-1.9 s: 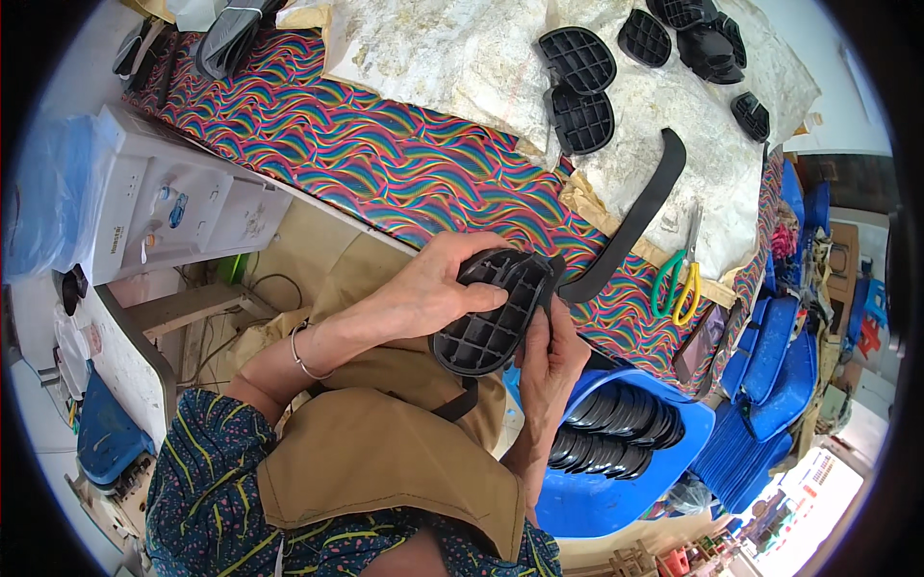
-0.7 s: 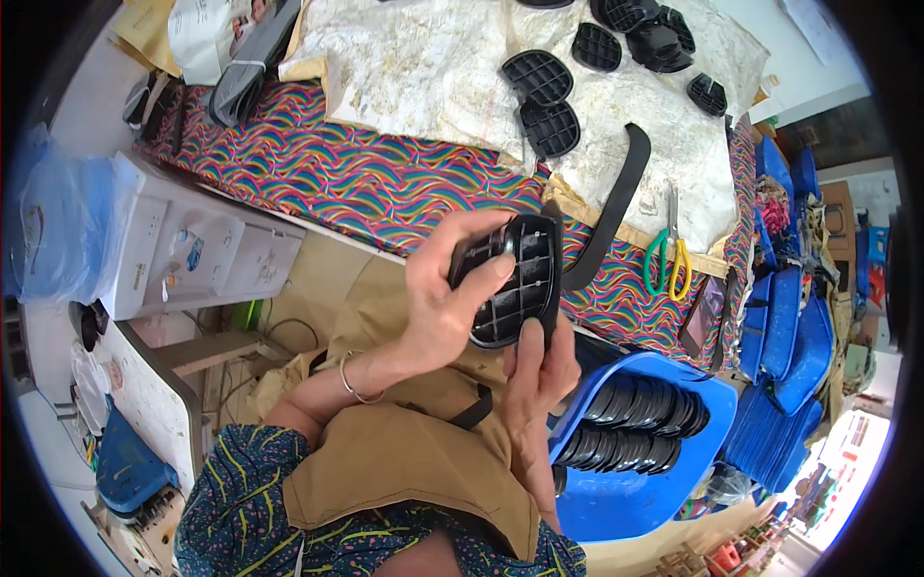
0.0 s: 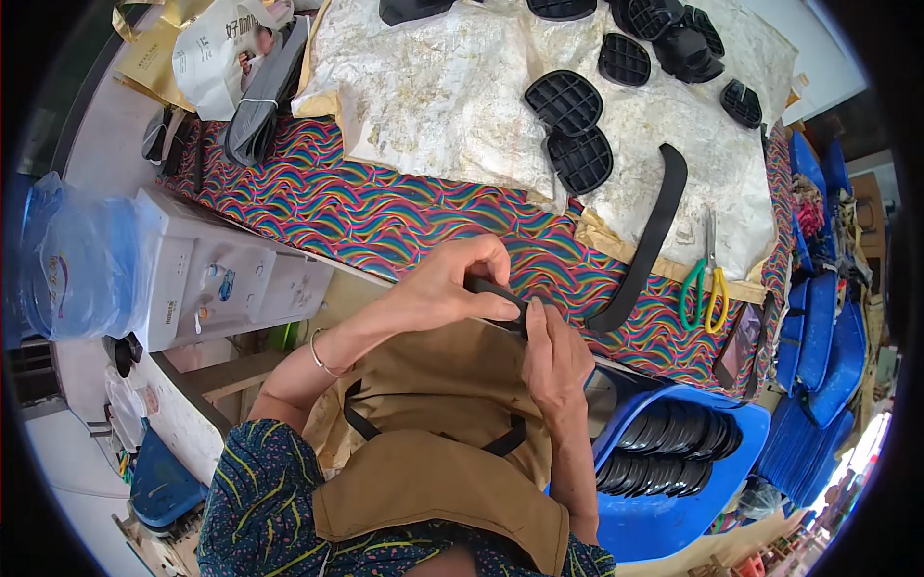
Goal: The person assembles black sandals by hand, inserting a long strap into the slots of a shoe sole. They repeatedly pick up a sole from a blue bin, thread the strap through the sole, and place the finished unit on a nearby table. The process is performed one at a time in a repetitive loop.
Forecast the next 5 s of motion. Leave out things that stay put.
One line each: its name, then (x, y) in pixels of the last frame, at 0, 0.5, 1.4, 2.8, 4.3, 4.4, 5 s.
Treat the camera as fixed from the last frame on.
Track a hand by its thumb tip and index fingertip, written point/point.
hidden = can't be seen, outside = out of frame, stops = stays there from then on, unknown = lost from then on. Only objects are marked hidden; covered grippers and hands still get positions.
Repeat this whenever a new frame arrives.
black plastic heel block with grid pattern: (498, 301) (471, 300) (498, 328) (492, 316) (507, 303) stops
black wrapping strip: (505, 299) (478, 307) (517, 351) (522, 339) hidden hidden hidden
left hand: (508, 313)/(500, 283) (434, 295)/(450, 249) (498, 353)/(512, 308) (496, 344)/(500, 298) (477, 299)/(514, 265) (477, 299)/(514, 265) (484, 305)/(523, 283)
right hand: (540, 328)/(538, 302) (530, 328)/(526, 300) (538, 360)/(532, 359) (534, 341)/(538, 337) (525, 285)/(525, 296) stops

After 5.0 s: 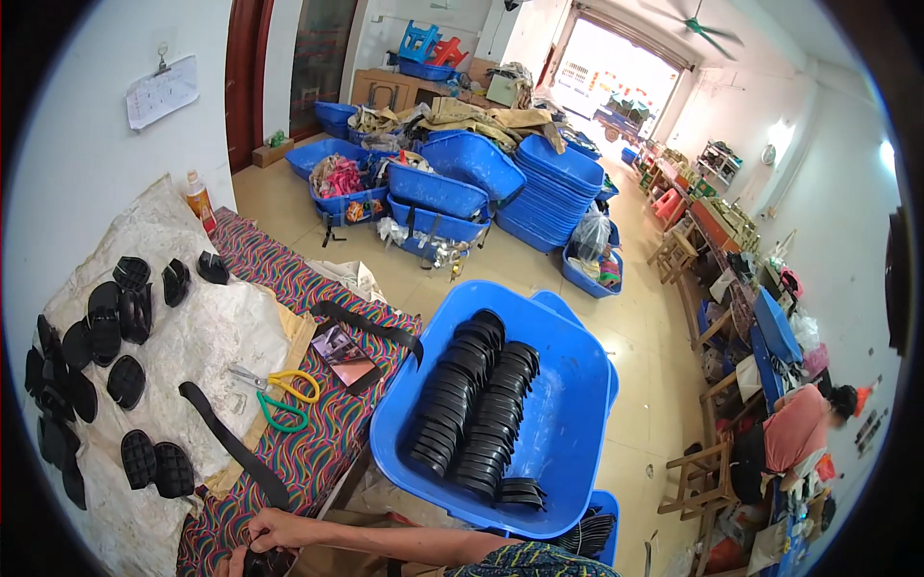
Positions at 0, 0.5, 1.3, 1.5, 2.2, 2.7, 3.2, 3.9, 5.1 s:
black plastic heel block with grid pattern: (266, 563) (266, 566) (268, 570) (269, 567) (266, 564) (263, 570) (267, 572) (273, 574) (330, 569)
left hand: outside/(242, 551) (263, 575)/(255, 552) outside/(245, 557) (253, 576)/(244, 556) (250, 572)/(239, 553) outside/(238, 559) outside/(239, 561) outside/(256, 563) (321, 572)/(314, 557)
right hand: (255, 547)/(266, 547) (260, 546)/(263, 546) (259, 557)/(269, 553) (259, 556)/(268, 552) (251, 550)/(262, 549) (249, 551)/(260, 549) (249, 555)/(262, 554) (258, 561)/(268, 560) (352, 553)/(357, 553)

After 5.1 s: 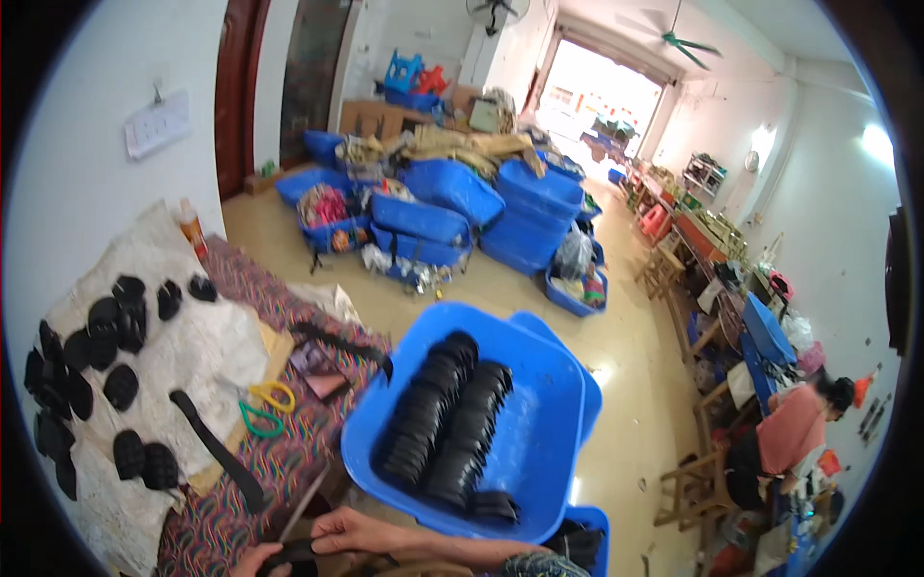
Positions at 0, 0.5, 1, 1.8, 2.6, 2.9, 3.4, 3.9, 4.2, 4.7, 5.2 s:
black plastic heel block with grid pattern: (293, 563) (307, 575) (294, 549) (295, 556) (303, 561) (306, 561) (296, 559) (272, 574) outside (245, 574) outside
black wrapping strip: (299, 550) (313, 548) (298, 510) (308, 517) (328, 531) (328, 534) (303, 523) (270, 534) (264, 546) (253, 542) (249, 533)
left hand: (285, 565)/(279, 551) (292, 560)/(282, 548) (292, 534)/(276, 509) (292, 544)/(273, 520) (294, 545)/(288, 530) (298, 547)/(292, 531) (296, 552)/(284, 526) (275, 569)/(253, 537) (261, 575)/(241, 552) (239, 568)/(216, 549) outside/(242, 560)
right hand: (314, 548)/(320, 551) (332, 543)/(330, 537) (335, 496)/(329, 487) (321, 499)/(319, 501) (324, 521)/(327, 532) (321, 526)/(330, 538) (304, 509)/(312, 518) (270, 507)/(278, 518) (267, 524)/(274, 531) (278, 535)/(279, 532) (257, 481)/(258, 477)

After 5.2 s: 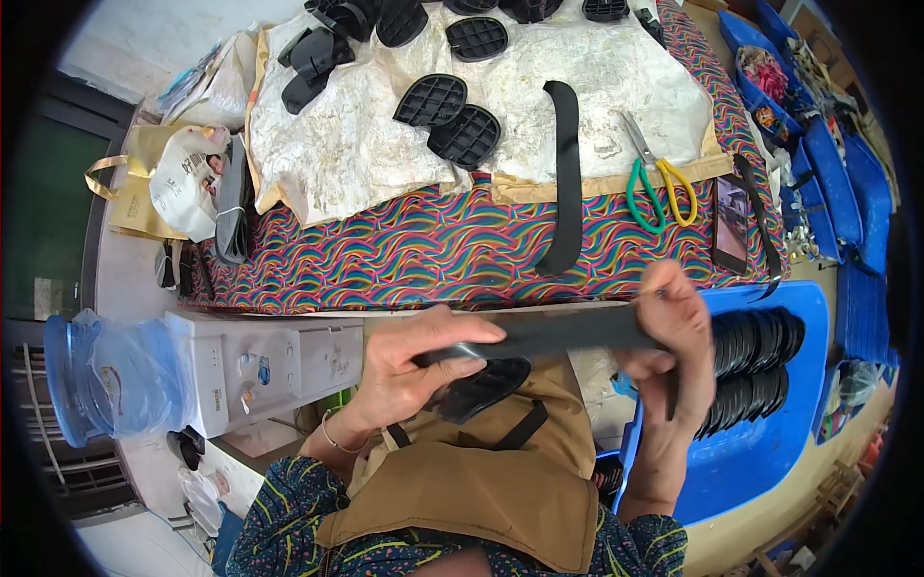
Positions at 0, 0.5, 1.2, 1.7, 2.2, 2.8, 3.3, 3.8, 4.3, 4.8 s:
black plastic heel block with grid pattern: (476, 381) (484, 368) (512, 337) (528, 328) (539, 329) (559, 328) (558, 335) (564, 347) (566, 351) (556, 339)
black wrapping strip: (556, 332) (556, 345) (561, 341) (569, 338) (580, 339) (596, 338) (595, 342) (603, 362) (606, 363) (599, 353)
left hand: (481, 368)/(494, 337) (487, 352)/(488, 310) (520, 311)/(514, 259) (531, 303)/(527, 250) (546, 300)/(543, 256) (570, 303)/(564, 263) (567, 309)/(562, 266) (570, 320)/(572, 275) (582, 329)/(580, 275) (568, 315)/(563, 262)
right hand: (657, 306)/(657, 299) (619, 349)/(620, 345) (565, 358)/(570, 352) (581, 343)/(578, 330) (593, 346)/(588, 334) (607, 347)/(603, 335) (605, 347)/(602, 336) (612, 378)/(611, 360) (616, 380)/(612, 360) (612, 372)/(604, 352)

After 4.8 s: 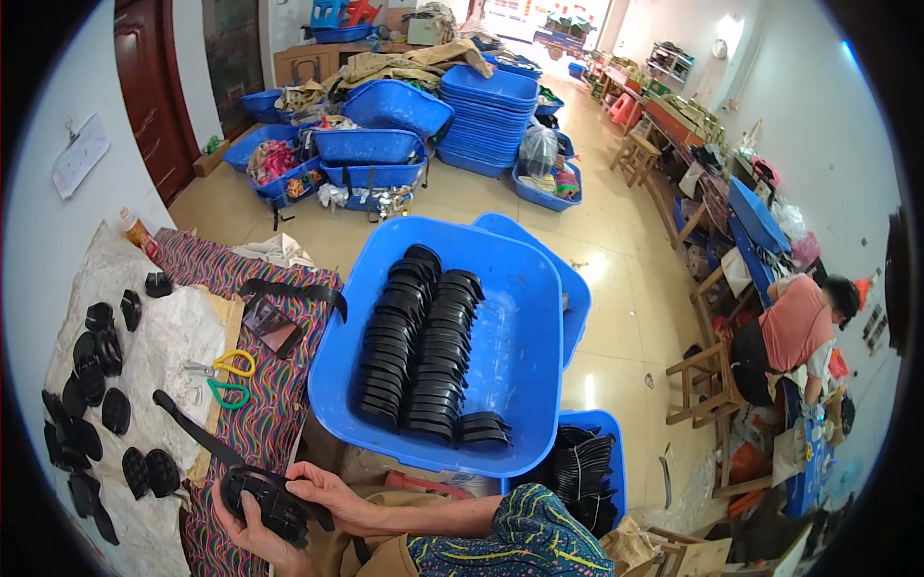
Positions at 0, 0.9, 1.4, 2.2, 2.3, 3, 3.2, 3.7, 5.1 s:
black plastic heel block with grid pattern: (264, 506) (222, 499) (232, 487) (221, 495) (221, 496) (199, 505) (223, 493) (226, 487) (242, 496)
black wrapping strip: (283, 485) (227, 472) (223, 460) (214, 468) (213, 468) (222, 479) (223, 475) (220, 465) (219, 458)
left hand: (242, 494)/(219, 479) (214, 498)/(179, 481) (201, 491)/(179, 480) (200, 499)/(175, 487) (199, 498)/(174, 487) (197, 503)/(172, 491) (197, 502)/(171, 490) (200, 499)/(175, 491) (227, 490)/(192, 471)
right hand: (292, 483)/(287, 480) (239, 470)/(235, 463) (262, 466)/(261, 480) (279, 517)/(252, 477) (285, 515)/(250, 474) (268, 490)/(258, 473) (278, 498)/(265, 476) (288, 504)/(270, 479) (238, 460)/(241, 462)

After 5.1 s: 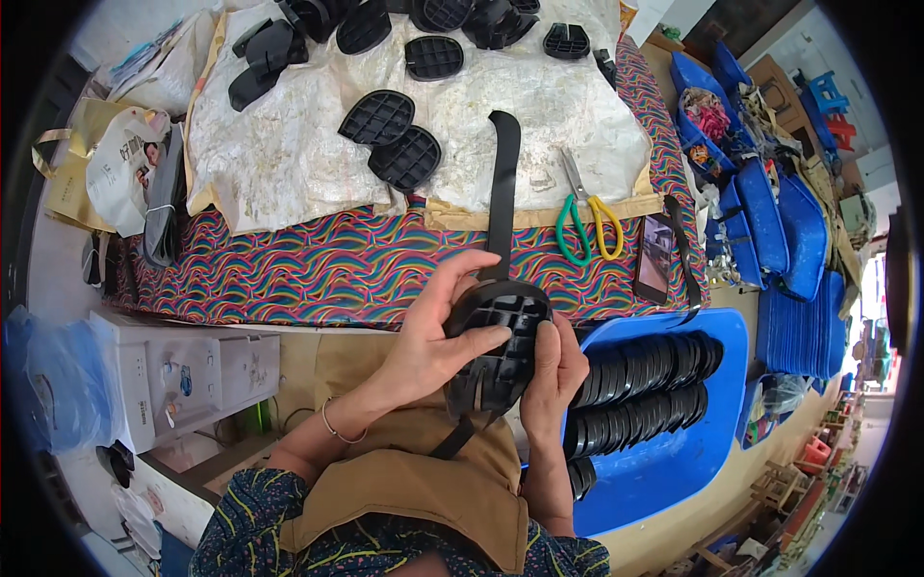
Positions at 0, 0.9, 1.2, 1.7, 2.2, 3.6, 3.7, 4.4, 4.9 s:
black plastic heel block with grid pattern: (498, 346) (559, 337) (544, 339) (522, 353) (519, 349) (493, 318) (487, 301) (478, 291) (454, 281)
black wrapping strip: (537, 296) (596, 288) (581, 290) (556, 302) (555, 298) (527, 276) (523, 259) (514, 248) (491, 263)
left hand: (505, 334)/(494, 256) (506, 338)/(520, 306) (501, 343)/(499, 317) (499, 315)/(504, 287) (523, 333)/(531, 273) (498, 317)/(494, 246) (495, 299)/(482, 230) (481, 283)/(451, 221) (457, 274)/(426, 231)
right hand: (548, 326)/(530, 312) (609, 333)/(603, 310) (597, 333)/(585, 309) (568, 341)/(566, 315) (565, 337)/(556, 313) (528, 321)/(528, 291) (515, 325)/(512, 294) (520, 310)/(499, 302) (490, 313)/(485, 304)

